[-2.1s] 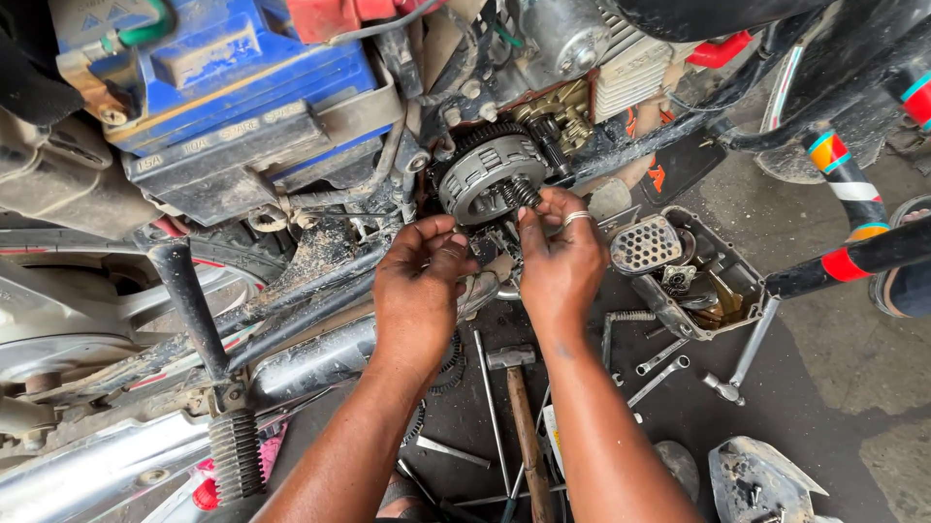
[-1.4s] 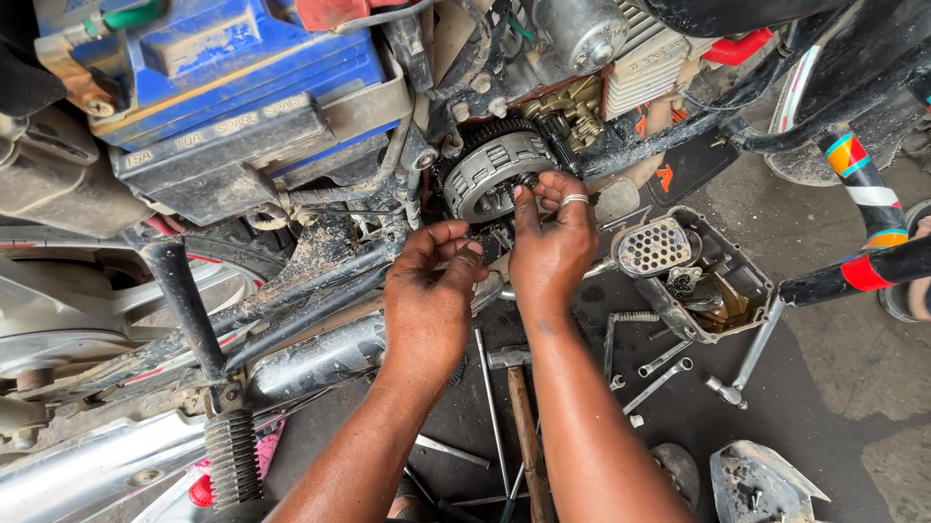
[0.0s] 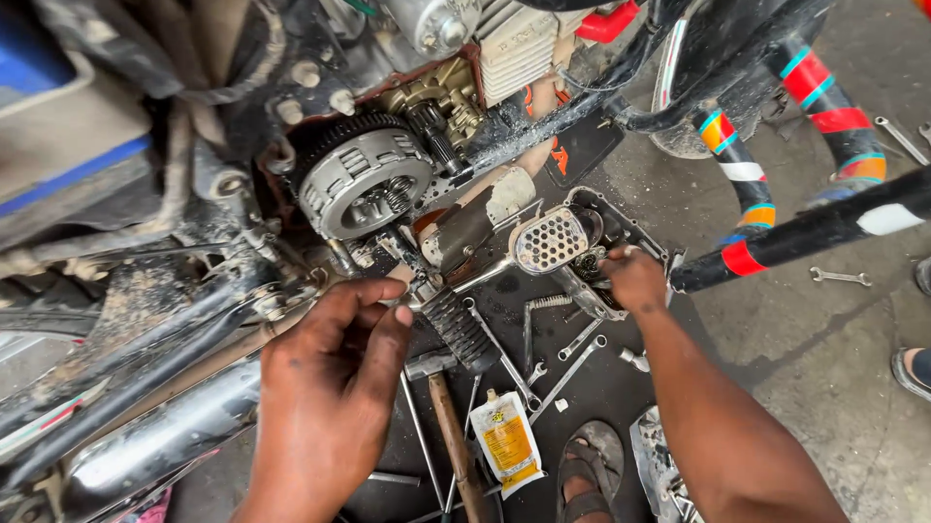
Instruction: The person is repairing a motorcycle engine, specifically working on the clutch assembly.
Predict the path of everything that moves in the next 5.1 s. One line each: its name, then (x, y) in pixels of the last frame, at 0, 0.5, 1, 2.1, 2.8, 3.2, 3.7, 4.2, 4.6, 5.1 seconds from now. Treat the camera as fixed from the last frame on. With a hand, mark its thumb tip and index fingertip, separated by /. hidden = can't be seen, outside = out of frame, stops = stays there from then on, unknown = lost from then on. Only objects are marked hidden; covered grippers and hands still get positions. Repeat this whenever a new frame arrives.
dark clutch coil spring: hidden hidden hidden hidden (308, 292) (322, 290) (346, 262) (349, 220) (346, 209) (353, 205)
left hand: (400, 318)/(400, 300) (400, 325)/(395, 302) (413, 346)/(406, 315) (421, 322)/(441, 312) (305, 288)/(331, 260) (317, 282)/(340, 262) (303, 279)/(313, 254) (283, 268)/(290, 244) stops
right hand: (600, 263)/(612, 259) (575, 264)/(595, 259) (573, 261)/(599, 262) (462, 346)/(486, 328) (323, 314)/(363, 270) (343, 312)/(343, 271) (353, 288)/(368, 257) (357, 243)/(376, 222) (350, 227)/(366, 209) (403, 233)/(416, 217)

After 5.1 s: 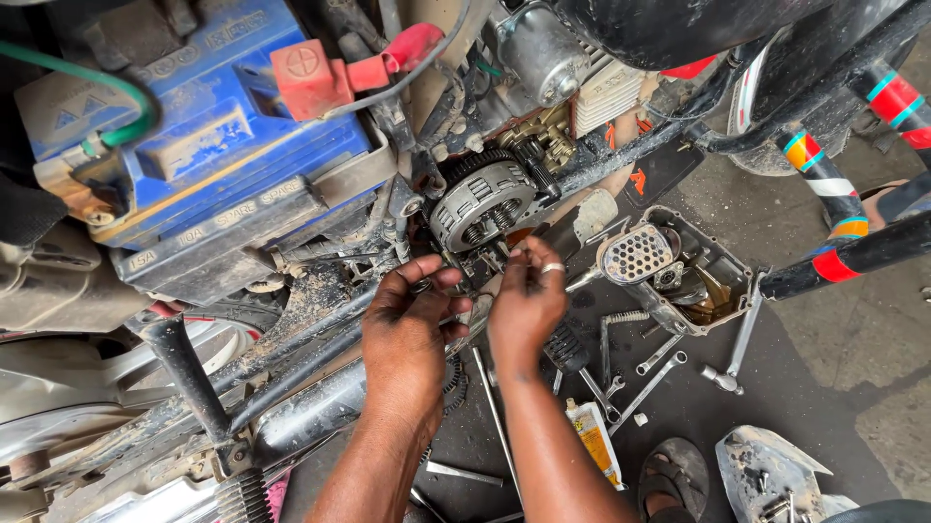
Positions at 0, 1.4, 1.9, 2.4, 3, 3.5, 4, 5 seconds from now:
dark clutch coil spring: hidden (470, 290) (483, 291) (487, 265) (478, 233) (473, 229) stops
left hand: (439, 289)/(440, 266) (448, 277)/(468, 264) (459, 280)/(478, 263) (443, 272)/(454, 254) (429, 278)/(424, 262) (429, 274)/(424, 262) (426, 272)/(423, 258) (421, 271)/(419, 252)
right hand: (515, 255)/(525, 242) (463, 321)/(490, 272) (476, 308)/(490, 272) (482, 289)/(497, 267) (472, 247)/(493, 230) (463, 235)/(480, 216) (505, 228)/(524, 213) (573, 246)/(577, 238)

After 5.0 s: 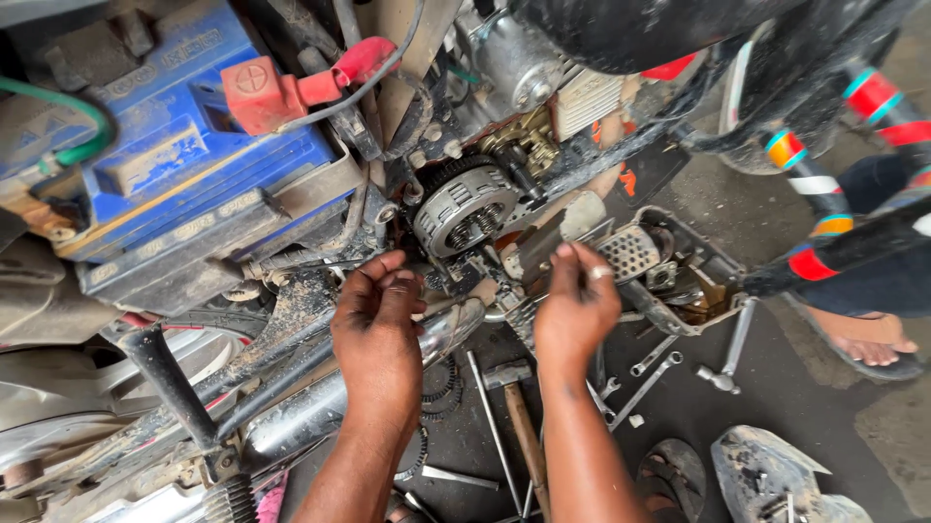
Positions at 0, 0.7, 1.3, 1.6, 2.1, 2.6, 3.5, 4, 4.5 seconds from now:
metal clutch lifter plate with bolts: (662, 276) (662, 276) (652, 272) (647, 270) (668, 287) (607, 410) (449, 274) (456, 250) (458, 243)
left hand: (405, 278)/(403, 260) (505, 376)/(504, 344) (524, 354)/(520, 326) (533, 364)/(529, 331) (522, 347)/(519, 321) (573, 404)/(554, 397) (446, 266)/(479, 267) (467, 255)/(488, 261) (466, 254)/(483, 260)
right hand: (559, 251)/(563, 244) (729, 400)/(726, 414) (661, 273)/(670, 262) (651, 264)/(662, 261) (680, 277)/(689, 273) (647, 347)/(653, 332) (511, 266)/(512, 250) (514, 250)/(520, 227) (506, 245)/(513, 223)

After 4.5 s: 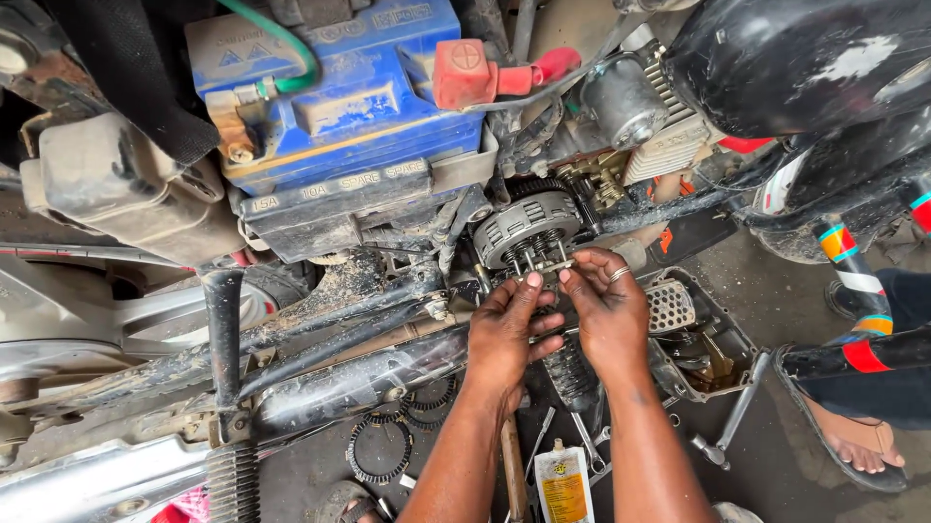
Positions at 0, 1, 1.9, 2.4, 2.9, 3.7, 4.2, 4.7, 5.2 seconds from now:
left hand: (535, 278)/(543, 287) (530, 272)/(540, 280) (524, 268)/(539, 283) stops
right hand: (566, 277)/(576, 257) (560, 268)/(575, 253) (564, 257)/(565, 263) (561, 257)/(566, 261) stops

